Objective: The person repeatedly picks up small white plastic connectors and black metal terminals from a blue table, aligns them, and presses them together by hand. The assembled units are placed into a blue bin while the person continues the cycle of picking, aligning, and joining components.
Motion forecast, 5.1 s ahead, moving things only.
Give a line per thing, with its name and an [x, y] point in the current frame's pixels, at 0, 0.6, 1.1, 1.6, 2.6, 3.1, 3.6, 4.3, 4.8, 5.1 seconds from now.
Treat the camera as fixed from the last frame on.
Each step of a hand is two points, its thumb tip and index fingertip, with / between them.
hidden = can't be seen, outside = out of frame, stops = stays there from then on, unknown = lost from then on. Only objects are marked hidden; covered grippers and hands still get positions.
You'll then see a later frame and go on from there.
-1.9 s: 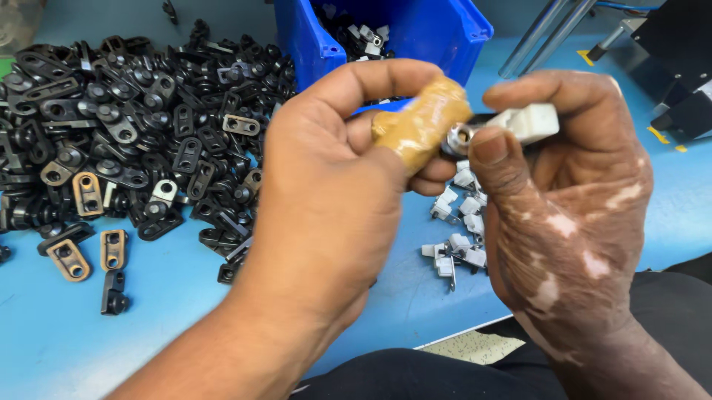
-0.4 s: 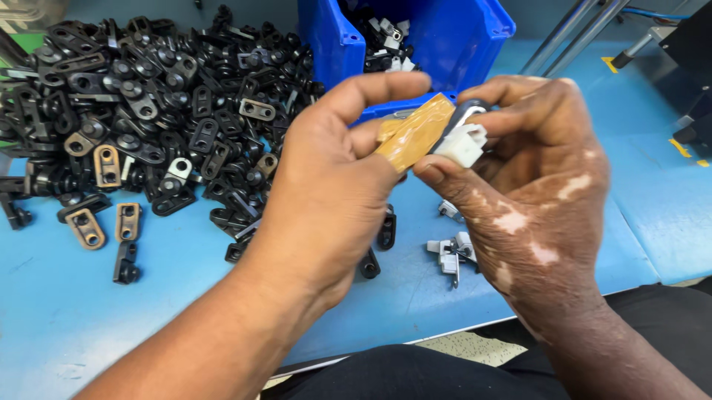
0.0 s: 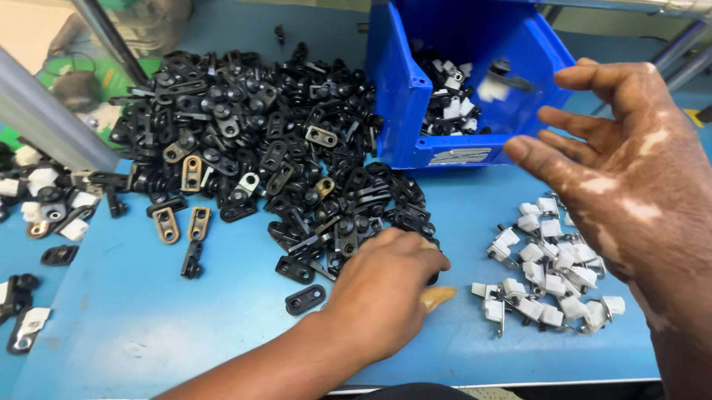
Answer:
white plastic connector: [485, 292] [483, 272] [499, 210] [503, 202] [485, 208] [497, 209] [527, 177] [494, 139] [497, 120] [499, 129]
black oval terminal: hidden hidden [469, 234] [470, 217] [457, 239] [476, 205] [493, 186] [472, 185] [474, 174] [478, 160]
left hand: [447, 289]/[445, 267] [448, 247]/[454, 238] [458, 210]/[468, 218] [461, 207]/[470, 204] [443, 220]/[459, 207] [461, 178]/[473, 210] [492, 201]/[506, 171] [472, 154]/[481, 130] [479, 140]/[478, 135] [469, 140]/[471, 124]
right hand: [513, 159]/[548, 107] [484, 283]/[480, 273] [498, 228]/[496, 200] [512, 216]/[515, 202] [487, 228]/[493, 195] [511, 235]/[512, 198] [527, 198]/[523, 175] [494, 181]/[522, 146] [496, 168]/[533, 126] [502, 176]/[534, 134]

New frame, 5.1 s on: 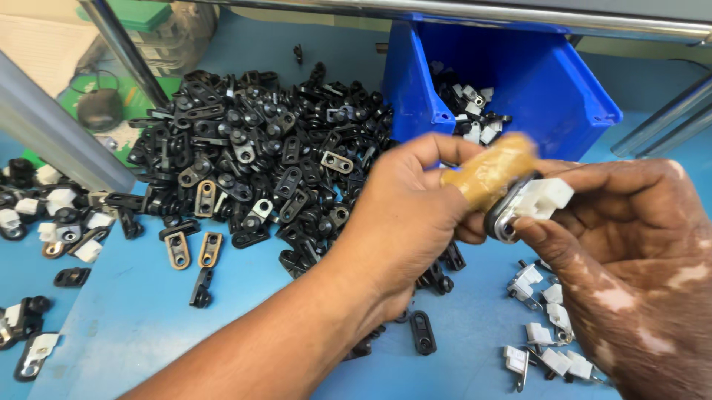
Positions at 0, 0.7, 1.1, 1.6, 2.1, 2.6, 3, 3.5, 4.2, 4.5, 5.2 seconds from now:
white plastic connector: [542, 199] [524, 216] [536, 213] [631, 213] [612, 208] [592, 193] [574, 212] [588, 209] [634, 209] [651, 219] [621, 212]
black oval terminal: [506, 208] [485, 241] [496, 242] [569, 196] [552, 217] [549, 195] [528, 226] [542, 217] [571, 203] [575, 193] [582, 176]
left hand: [497, 186]/[498, 167] [505, 193]/[506, 166] [506, 200]/[505, 178] [527, 188]/[528, 170] [550, 196]/[552, 179] [533, 177]/[544, 172] [523, 197]/[525, 192] [502, 212]/[513, 189] [545, 182]/[548, 134] [557, 190]/[572, 146] [558, 213]/[554, 165]
right hand: [533, 228]/[570, 185] [513, 239]/[541, 188] [524, 242]/[562, 200] [585, 219]/[615, 188] [571, 225]/[616, 186] [561, 211]/[594, 178] [550, 233]/[588, 185] [570, 225]/[620, 176] [580, 225]/[604, 198] [590, 226]/[615, 191] [609, 251]/[616, 212]

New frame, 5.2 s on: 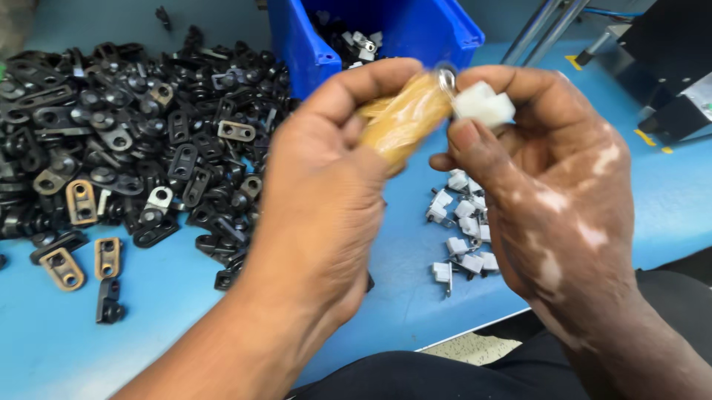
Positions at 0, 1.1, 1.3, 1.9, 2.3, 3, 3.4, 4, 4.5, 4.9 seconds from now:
white plastic connector: [482, 107] [476, 158] [467, 165] [463, 198] [450, 196] [435, 195] [439, 179] hidden hidden hidden
black oval terminal: [446, 80] [461, 140] [452, 154] [459, 164] [437, 181] [427, 179] [431, 167] [398, 56] hidden hidden
white plastic connector: hidden hidden hidden hidden hidden hidden hidden [441, 275] [433, 232] [468, 175]
black oval terminal: hidden hidden hidden hidden hidden hidden hidden hidden [388, 236] [448, 212]
left hand: [433, 118]/[425, 77] [416, 166]/[441, 111] [407, 158]/[433, 154] [432, 202]/[446, 211] [397, 194]/[425, 200] [399, 174]/[420, 183] [389, 188]/[405, 184] [377, 277]/[372, 257] [390, 218]/[404, 211] [417, 190]/[433, 188]
right hand: [477, 142]/[480, 109] [455, 178]/[502, 143] [460, 188]/[489, 150] [445, 221]/[482, 182] [436, 221]/[471, 188] [409, 211]/[452, 184] [426, 206]/[461, 178] [474, 166]/[486, 116] [426, 248]/[425, 229] [462, 195]/[468, 160]

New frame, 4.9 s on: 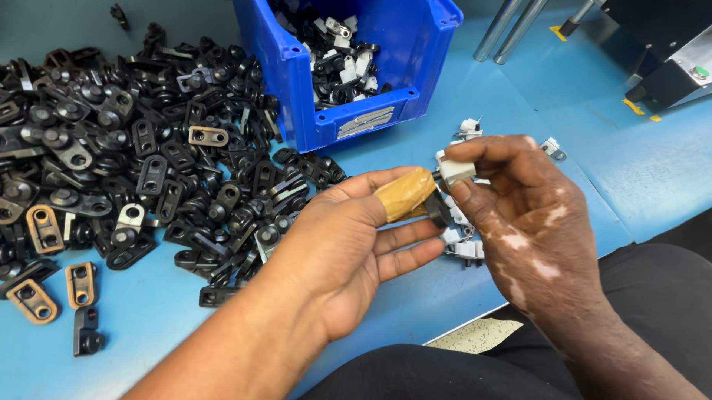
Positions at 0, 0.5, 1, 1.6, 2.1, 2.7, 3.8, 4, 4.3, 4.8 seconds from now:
white plastic connector: [455, 169] [459, 149] [473, 131] [538, 120] [561, 105] [485, 168] [379, 75] hidden hidden hidden
black oval terminal: [437, 208] [452, 187] [447, 169] [484, 151] [471, 156] [456, 161] [391, 48] hidden hidden hidden
black oval terminal: hidden hidden hidden hidden hidden hidden hidden hidden [355, 201] [387, 232]
left hand: [402, 187]/[419, 183] [423, 166]/[429, 155] [423, 169]/[426, 121] [466, 131]/[465, 96] [467, 116]/[458, 62] [431, 149]/[433, 98] [368, 225]/[366, 200] [349, 225]/[360, 212] [340, 224]/[363, 187] [382, 224]/[404, 214]
right hand: [451, 189]/[454, 152] [452, 174]/[448, 146] [464, 171]/[487, 116] [515, 140]/[554, 104] [512, 134]/[527, 99] [464, 185]/[509, 143] [436, 115]/[470, 37] [463, 219]/[472, 196] [447, 261]/[452, 240] [494, 185]/[490, 180]

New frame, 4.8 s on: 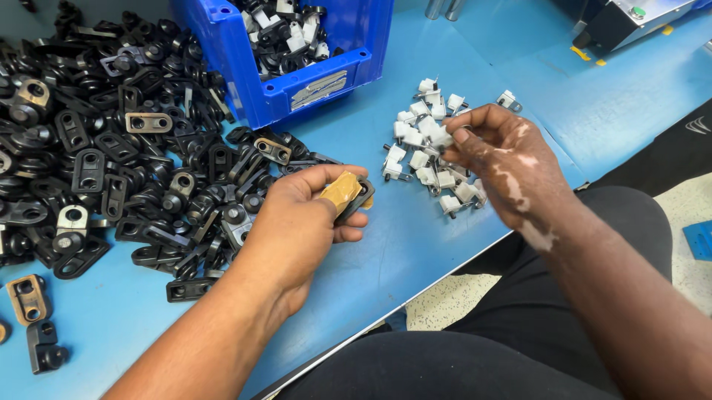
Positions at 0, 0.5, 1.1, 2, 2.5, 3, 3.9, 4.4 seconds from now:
white plastic connector: [417, 188] [408, 155] [418, 118] [461, 58] [487, 54] [511, 66] [438, 98] [395, 142]
black oval terminal: [355, 200] [400, 199] [384, 121] [428, 48] [447, 85] [430, 79] [396, 66] [405, 95]
left hand: [348, 192]/[369, 180] [371, 164]/[381, 172] [368, 119]/[401, 130] [406, 107]/[409, 10] [416, 76]/[423, 40] [397, 118]/[401, 56] [354, 116]/[348, 39] [365, 118]/[369, 68]
right hand: [455, 140]/[451, 136] [404, 182]/[407, 142] [420, 136]/[424, 100] [461, 98]/[465, 43] [470, 80]/[508, 38] [466, 92]/[486, 69] [404, 108]/[433, 80] [392, 172]/[440, 114]

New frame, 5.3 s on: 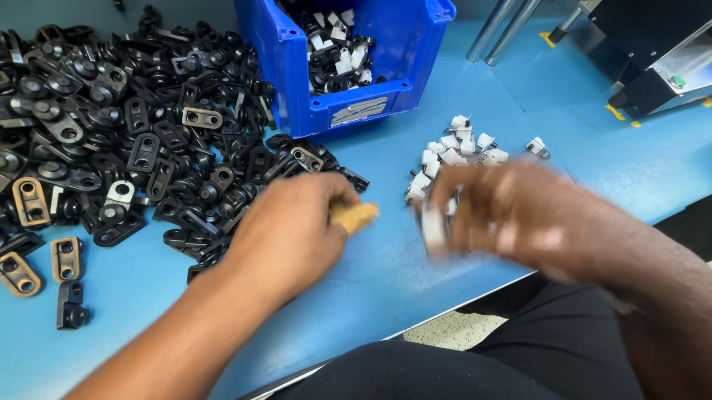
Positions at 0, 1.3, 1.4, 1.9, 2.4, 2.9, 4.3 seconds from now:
white plastic connector: hidden [427, 200] [425, 183] [435, 159] [464, 120] [488, 114] [442, 155]
black oval terminal: hidden [366, 202] [372, 193] [398, 149] [442, 136] [450, 162] [415, 165]
left hand: [354, 220]/[352, 205] [356, 188]/[377, 175] [352, 185]/[369, 173] [380, 153]/[413, 156] [451, 142]/[465, 96] [444, 129]/[440, 115] [419, 111]/[408, 77]
right hand: [433, 233]/[435, 198] [415, 212]/[422, 191] [421, 204]/[430, 179] [441, 171]/[443, 141] [463, 137]/[462, 113] [470, 144]/[509, 97] [427, 170]/[458, 135]

